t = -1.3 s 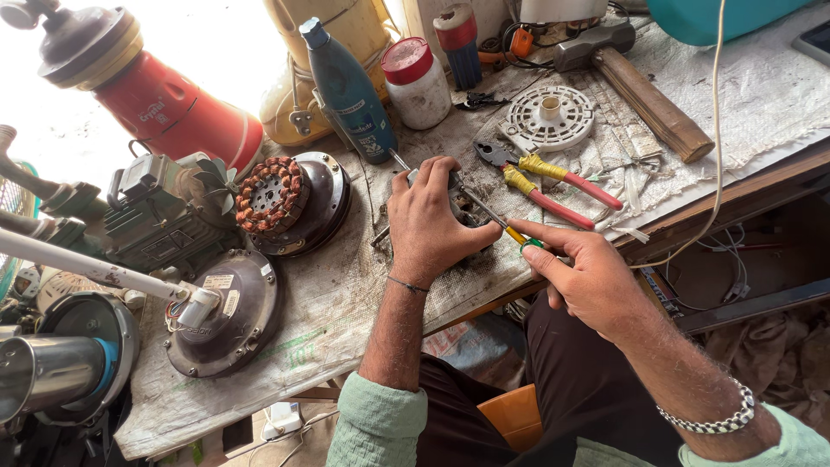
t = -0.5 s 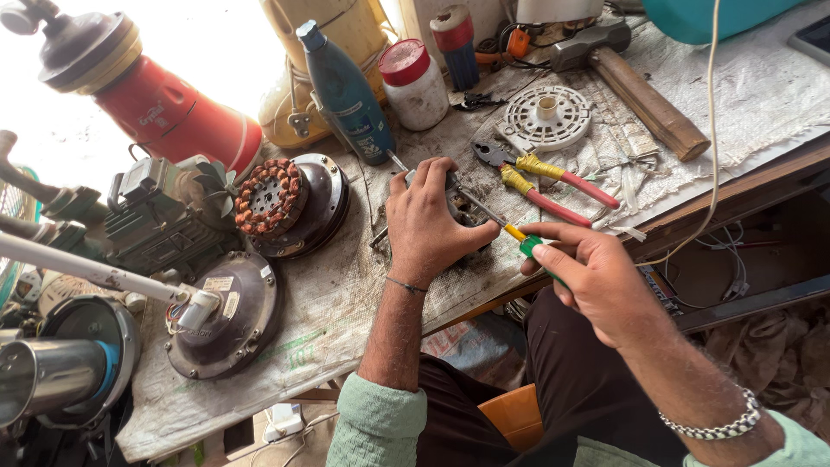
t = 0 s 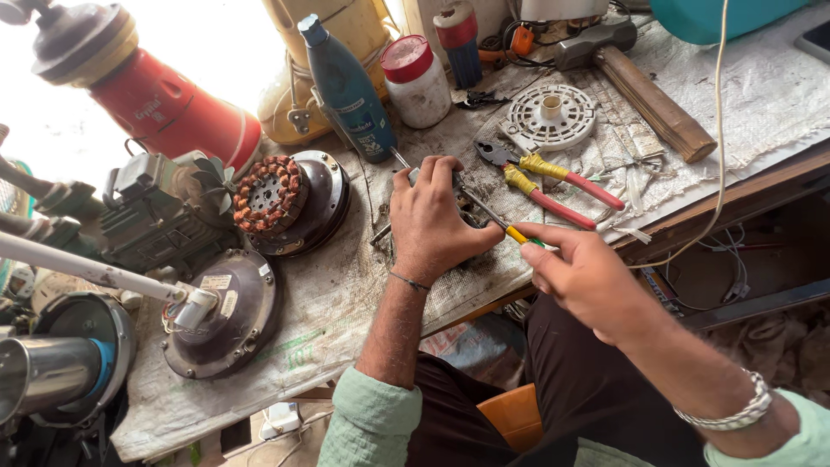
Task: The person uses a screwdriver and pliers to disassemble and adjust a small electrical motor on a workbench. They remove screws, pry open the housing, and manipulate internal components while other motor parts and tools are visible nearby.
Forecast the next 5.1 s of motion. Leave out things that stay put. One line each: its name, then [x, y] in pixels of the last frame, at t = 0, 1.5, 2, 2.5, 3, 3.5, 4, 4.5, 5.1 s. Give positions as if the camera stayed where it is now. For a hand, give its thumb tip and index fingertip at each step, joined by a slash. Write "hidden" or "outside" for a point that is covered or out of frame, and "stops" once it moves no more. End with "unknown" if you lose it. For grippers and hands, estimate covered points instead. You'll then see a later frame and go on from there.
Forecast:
right hand: [525, 249]/[513, 230] [522, 253]/[519, 228] [542, 252]/[528, 230] [523, 257]/[528, 237] [528, 255]/[528, 240] [534, 254]/[514, 234] [539, 258]/[537, 236] [531, 259]/[522, 221] [531, 249]/[520, 227]

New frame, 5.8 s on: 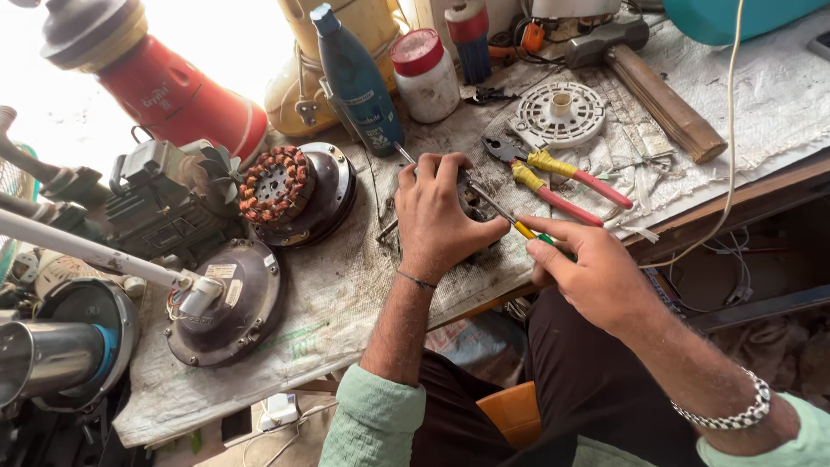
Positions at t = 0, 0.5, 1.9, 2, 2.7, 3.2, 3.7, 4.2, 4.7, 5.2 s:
right hand: [533, 249]/[522, 221] [549, 241]/[540, 252] [535, 249]/[524, 232] [536, 255]/[528, 219] [530, 256]/[525, 222] [536, 251]/[521, 237] [547, 253]/[545, 230] [536, 254]/[546, 225] [555, 250]/[545, 218] [542, 251]/[527, 231]

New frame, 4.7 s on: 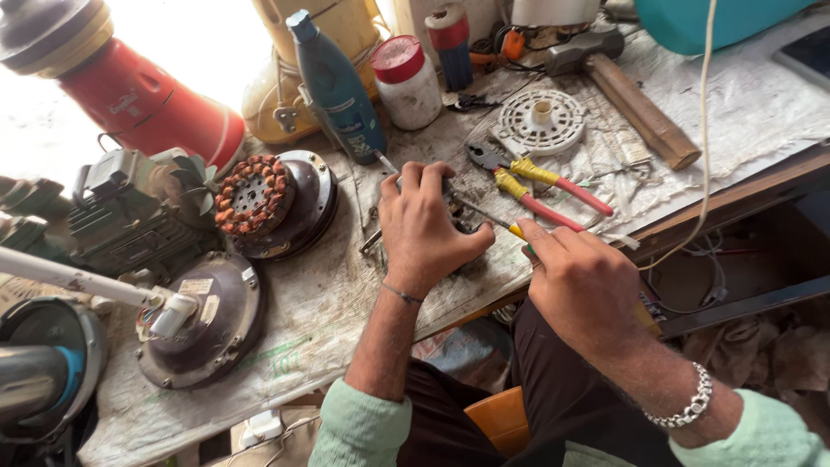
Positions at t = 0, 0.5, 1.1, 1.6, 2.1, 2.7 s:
right hand: [539, 257]/[529, 225] [527, 258]/[512, 238] [523, 265]/[537, 239] [530, 255]/[517, 243] [515, 266]/[510, 234] [521, 255]/[521, 240]

